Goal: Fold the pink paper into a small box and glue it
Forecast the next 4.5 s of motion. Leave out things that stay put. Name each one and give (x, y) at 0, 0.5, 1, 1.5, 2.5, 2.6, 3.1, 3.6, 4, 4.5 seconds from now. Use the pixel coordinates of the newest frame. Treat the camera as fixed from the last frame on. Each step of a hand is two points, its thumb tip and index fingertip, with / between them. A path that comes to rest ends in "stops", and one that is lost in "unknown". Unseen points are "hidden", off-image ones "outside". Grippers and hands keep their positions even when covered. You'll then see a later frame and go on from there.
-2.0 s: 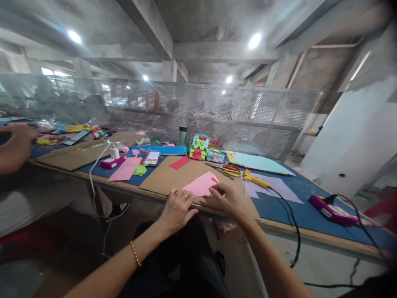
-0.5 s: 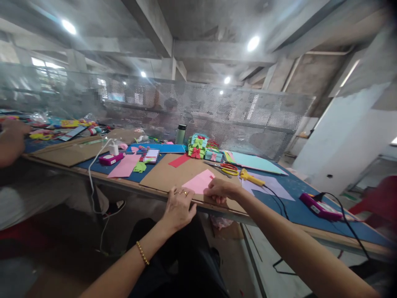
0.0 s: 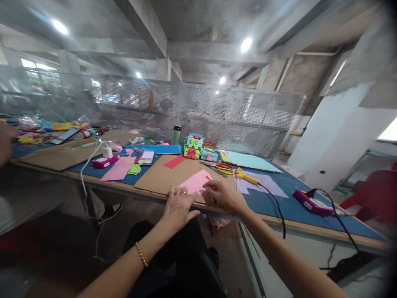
pink paper sheet: (195, 183) (202, 183) stops
left hand: (198, 212)/(198, 193) (192, 190)/(191, 190) (200, 194)/(194, 194) (189, 190)/(185, 187) (192, 192)/(196, 195) (192, 193)/(195, 195) (191, 192)/(195, 195) (194, 193)/(200, 194) (194, 197)/(201, 195) (200, 192)/(194, 192)
right hand: (206, 189)/(203, 193) (203, 199)/(200, 202) (206, 196)/(202, 201) (207, 195)/(202, 200) (203, 197)/(199, 199) (202, 197)/(200, 201) (205, 197)/(199, 198) (207, 198)/(202, 202) (208, 197)/(203, 196) (210, 193)/(204, 194)

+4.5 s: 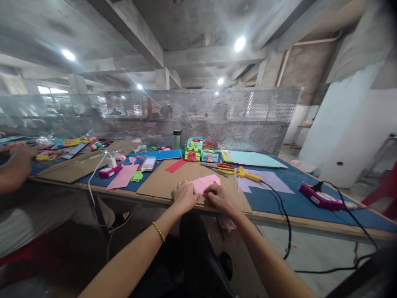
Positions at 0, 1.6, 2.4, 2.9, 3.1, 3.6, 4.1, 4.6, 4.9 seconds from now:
right hand: (209, 194)/(204, 195) (210, 194)/(204, 195) (217, 194)/(214, 196) (213, 200)/(212, 197) (212, 200)/(213, 198) (215, 195)/(214, 197) (208, 185)/(207, 182) (211, 178)/(213, 182) (213, 181)/(216, 184)

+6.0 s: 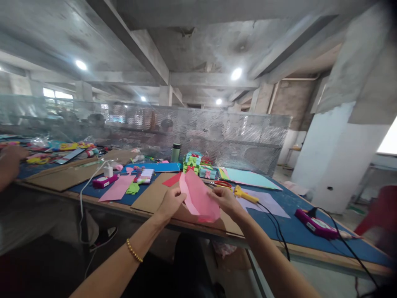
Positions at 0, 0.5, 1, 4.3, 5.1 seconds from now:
pink paper sheet: (198, 197) (197, 194) (196, 204) (205, 213) (197, 212)
left hand: (185, 195)/(184, 200) (177, 196)/(174, 200) unknown
right hand: (206, 191)/(216, 200) (215, 189)/(224, 200) (216, 197)/(223, 209) (215, 198)/(213, 195) (214, 201)/(213, 193)

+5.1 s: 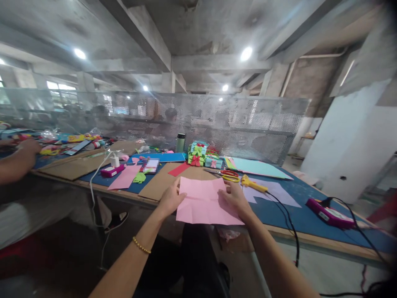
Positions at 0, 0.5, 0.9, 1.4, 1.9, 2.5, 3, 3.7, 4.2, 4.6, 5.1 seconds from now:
yellow hot glue gun: (251, 184) (251, 184) (251, 184) (251, 184) (251, 184) (251, 184) (252, 184) (250, 180) (229, 178) (223, 181) (217, 181)
left hand: (183, 194)/(179, 177) (185, 194)/(184, 180) (184, 194)/(184, 182) (184, 188)/(181, 179) (195, 198)/(197, 197) (194, 197)/(194, 196) (193, 197)/(195, 195) (200, 192)/(197, 194) (198, 189)/(195, 192) (197, 187)/(197, 190) (193, 186)/(194, 177)
right hand: (221, 191)/(220, 183) (205, 200)/(197, 198) (201, 204)/(193, 202) (202, 206)/(196, 205) (211, 209)/(208, 217) (215, 206)/(208, 213) (253, 183)/(251, 181) (246, 182)/(249, 185) (230, 178)/(226, 189) (224, 182)/(222, 194) (219, 183)/(218, 194)

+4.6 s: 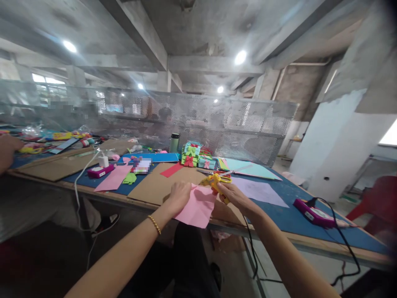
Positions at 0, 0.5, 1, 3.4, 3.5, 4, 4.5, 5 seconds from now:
yellow hot glue gun: (214, 181) (208, 182) (209, 182) (227, 181) (226, 181) (220, 183) (212, 182) (212, 183)
left hand: (189, 188)/(189, 190) (185, 187)/(187, 178) (185, 186)/(186, 173) (198, 190)/(196, 186) (198, 188)/(195, 185) unknown
right hand: (216, 182)/(213, 195) (211, 183)/(209, 195) (211, 184)/(210, 193) (229, 182)/(224, 192) (229, 182)/(224, 192) (220, 183)/(218, 195) (214, 183)/(213, 194) (214, 183)/(213, 196)

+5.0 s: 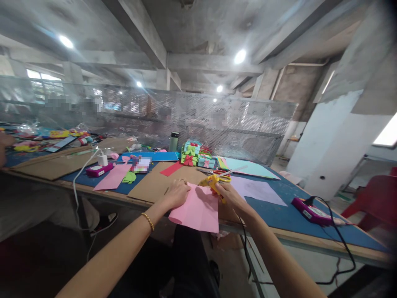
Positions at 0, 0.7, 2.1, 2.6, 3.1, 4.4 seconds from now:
yellow hot glue gun: (213, 182) (213, 182) (211, 182) (211, 182) (211, 182) (221, 180)
right hand: (214, 183)/(213, 195) (213, 183)/(212, 194) (213, 183)/(212, 194) (213, 183)/(213, 195) (213, 183)/(213, 195) (223, 181)/(219, 192)

